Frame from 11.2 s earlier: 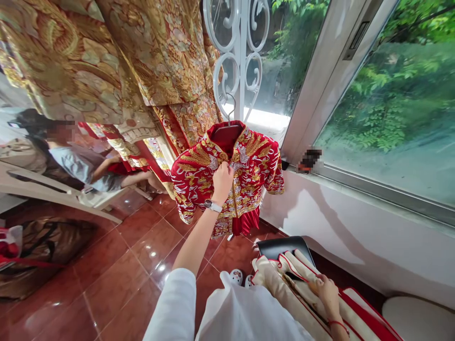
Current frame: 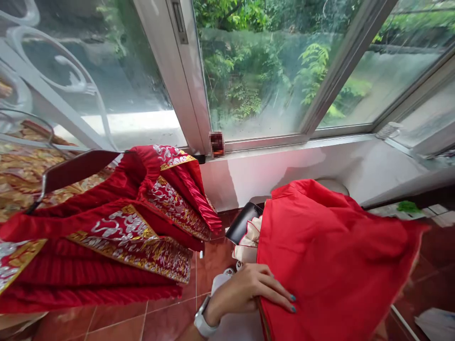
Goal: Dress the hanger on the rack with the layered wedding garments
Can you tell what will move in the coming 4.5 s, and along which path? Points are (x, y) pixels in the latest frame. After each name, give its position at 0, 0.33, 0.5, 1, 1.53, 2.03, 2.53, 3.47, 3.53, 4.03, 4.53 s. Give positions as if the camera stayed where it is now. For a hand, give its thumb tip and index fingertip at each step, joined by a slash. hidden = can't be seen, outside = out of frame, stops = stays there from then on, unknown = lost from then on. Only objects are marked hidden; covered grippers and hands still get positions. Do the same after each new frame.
red embroidered jacket: (334, 260) (318, 277) (232, 285) stops
red pleated embroidered skirt: (114, 232) (114, 232) (114, 232) (124, 242) (142, 226) (121, 234) (100, 245) (141, 246) (145, 248) (180, 272) (185, 267)
left hand: (269, 297)/(294, 312) (251, 293)/(265, 299) (226, 257)/(234, 246) (134, 208)/(143, 210) (179, 272)/(181, 260) (134, 222)/(126, 225) (85, 266)/(62, 273) outside outside (130, 297)/(139, 277) unknown

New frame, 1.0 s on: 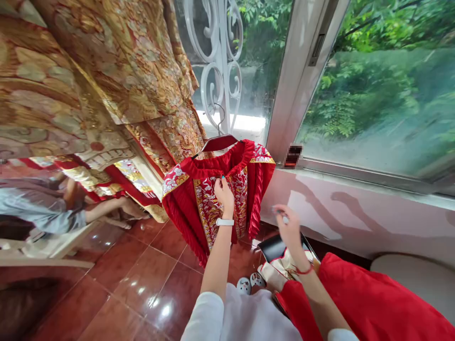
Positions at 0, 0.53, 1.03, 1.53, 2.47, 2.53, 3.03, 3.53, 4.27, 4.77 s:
red pleated embroidered skirt: (219, 199) (226, 195) (222, 193) (218, 192) (227, 207) (227, 210) (240, 243) (252, 241) (240, 259) (232, 248)
left hand: (223, 180)/(227, 184) (228, 244)/(232, 237) (223, 189)/(218, 188) (202, 200)/(193, 198) (160, 177)/(169, 167) (160, 175)/(168, 167) (199, 238)/(207, 228) unknown
right hand: (280, 214)/(274, 211) (225, 190)/(223, 192) (227, 198)/(227, 205) (242, 191)/(246, 187) unknown

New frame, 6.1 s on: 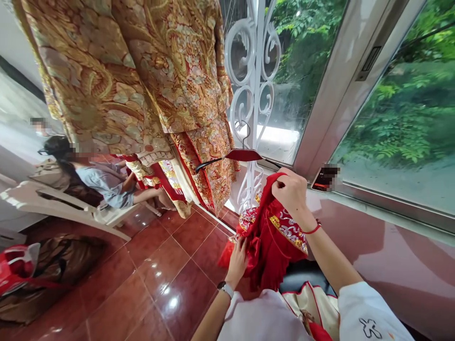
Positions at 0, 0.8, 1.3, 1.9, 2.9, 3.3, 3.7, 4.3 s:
red pleated embroidered skirt: (269, 237) (270, 236) (273, 235) (258, 236) (243, 217) (254, 217) (262, 212) (246, 210)
left hand: (242, 255)/(248, 239) (216, 267)/(223, 271) (235, 236)/(242, 230) (203, 226)/(208, 223) (198, 176)/(204, 174) (208, 176)/(210, 175) (204, 177)/(207, 173) (213, 178)/(214, 171)
right hand: (279, 183)/(277, 192) (287, 177)/(284, 184) (288, 181)/(291, 189) (292, 191)/(285, 188) (289, 185)/(286, 174) (298, 181)/(294, 169) (302, 147)/(292, 141) (273, 165)/(271, 154)

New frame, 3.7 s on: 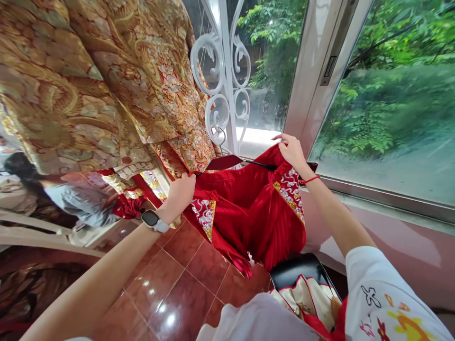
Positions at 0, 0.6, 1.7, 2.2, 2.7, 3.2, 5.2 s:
red pleated embroidered skirt: (249, 213) (233, 213) (235, 222) (233, 219) (229, 213) (233, 214) (228, 215)
left hand: (188, 184)/(191, 180) (198, 185)/(199, 177) (200, 168)/(205, 168) (204, 177)/(205, 170) (206, 177)/(209, 170) (209, 177)/(210, 171) unknown
right hand: (280, 148)/(271, 143) (256, 167)/(253, 156) unknown

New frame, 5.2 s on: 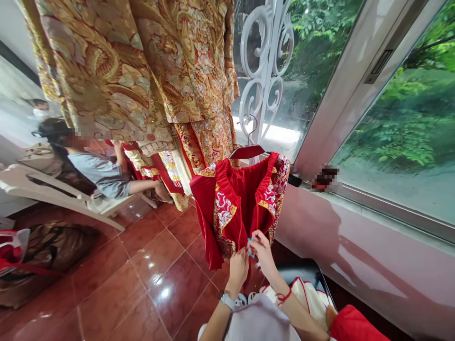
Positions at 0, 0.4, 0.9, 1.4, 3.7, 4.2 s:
red pleated embroidered skirt: (240, 207) (240, 208) (241, 204) (241, 206) (248, 207) (252, 209)
right hand: (249, 241)/(254, 239) (248, 203)/(255, 200) (249, 212)/(250, 215) (252, 218)/(250, 227) unknown

